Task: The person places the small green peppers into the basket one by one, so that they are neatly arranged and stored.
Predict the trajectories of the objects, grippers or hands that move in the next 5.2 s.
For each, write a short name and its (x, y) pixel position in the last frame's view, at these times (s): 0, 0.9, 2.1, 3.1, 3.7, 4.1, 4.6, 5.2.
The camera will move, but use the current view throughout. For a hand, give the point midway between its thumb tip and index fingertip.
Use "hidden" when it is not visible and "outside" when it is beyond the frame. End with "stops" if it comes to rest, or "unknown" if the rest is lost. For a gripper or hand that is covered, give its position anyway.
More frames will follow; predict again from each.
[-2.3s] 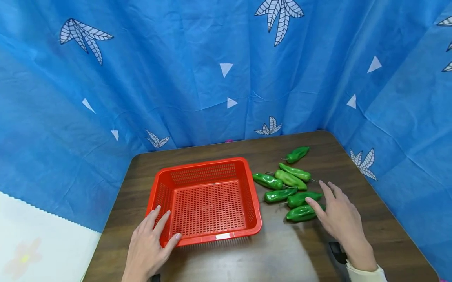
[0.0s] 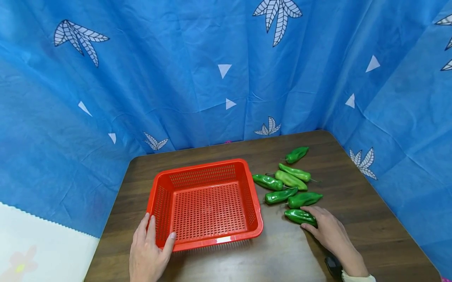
grooved green pepper: (301, 217) (301, 218) (290, 193) (218, 182) (191, 179) (185, 179) (180, 188) (180, 189)
right hand: (303, 219) (304, 219) (295, 192) (220, 181) (191, 179) (184, 180) (179, 190) (179, 191)

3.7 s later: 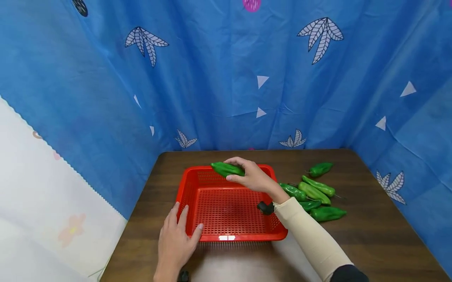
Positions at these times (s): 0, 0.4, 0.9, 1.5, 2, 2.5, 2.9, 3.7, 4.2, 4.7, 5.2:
grooved green pepper: (228, 170) (219, 171) (211, 181) (210, 182) (207, 189) (208, 190) (208, 190) (208, 192) (211, 192) (216, 191) (216, 191)
right hand: (225, 172) (216, 174) (208, 183) (208, 185) (205, 191) (206, 191) (207, 191) (208, 194) (211, 193) (221, 187) (233, 171)

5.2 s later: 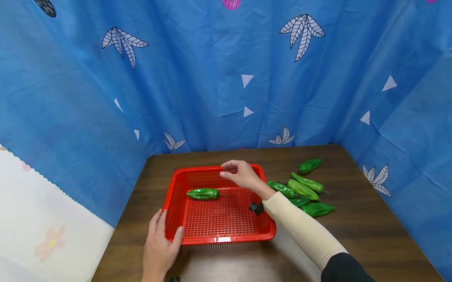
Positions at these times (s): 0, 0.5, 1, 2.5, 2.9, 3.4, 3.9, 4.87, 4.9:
right hand: (220, 173) (236, 170) (276, 160) (323, 200) (322, 206) (320, 208) (317, 207) (314, 210) (314, 210)

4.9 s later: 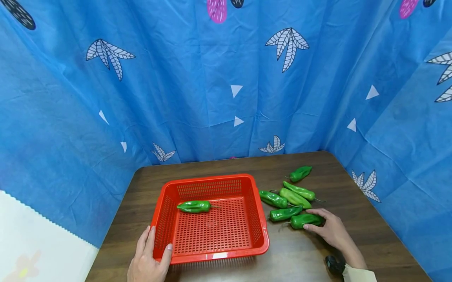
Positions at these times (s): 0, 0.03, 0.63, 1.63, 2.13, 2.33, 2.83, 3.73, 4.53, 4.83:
long-stemmed green pepper: (307, 221) (306, 221) (307, 222) (310, 211) (304, 201) (300, 198) (286, 189) (260, 184) (233, 181) (220, 184)
right hand: (306, 220) (306, 220) (307, 222) (312, 213) (307, 203) (301, 199) (286, 190) (260, 185) (233, 182) (220, 186)

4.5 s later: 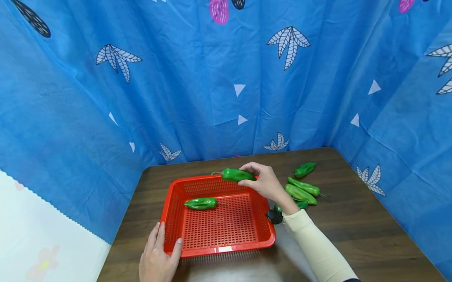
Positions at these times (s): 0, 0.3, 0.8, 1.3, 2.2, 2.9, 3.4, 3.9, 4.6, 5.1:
long-stemmed green pepper: (239, 175) (227, 179) (212, 186) (202, 194) (197, 204) (200, 212) stops
right hand: (239, 178) (226, 181) (212, 189) (202, 197) (197, 208) (200, 214) (201, 215) (201, 212) stops

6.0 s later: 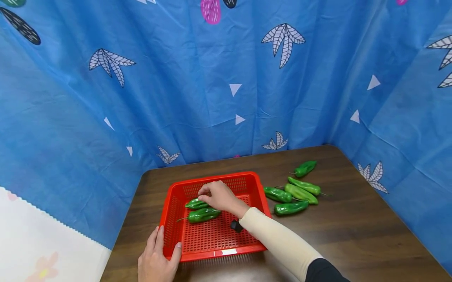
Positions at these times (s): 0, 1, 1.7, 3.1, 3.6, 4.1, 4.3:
right hand: (196, 199) (214, 171) (250, 161) (298, 191) (299, 195) (295, 197) (293, 199)

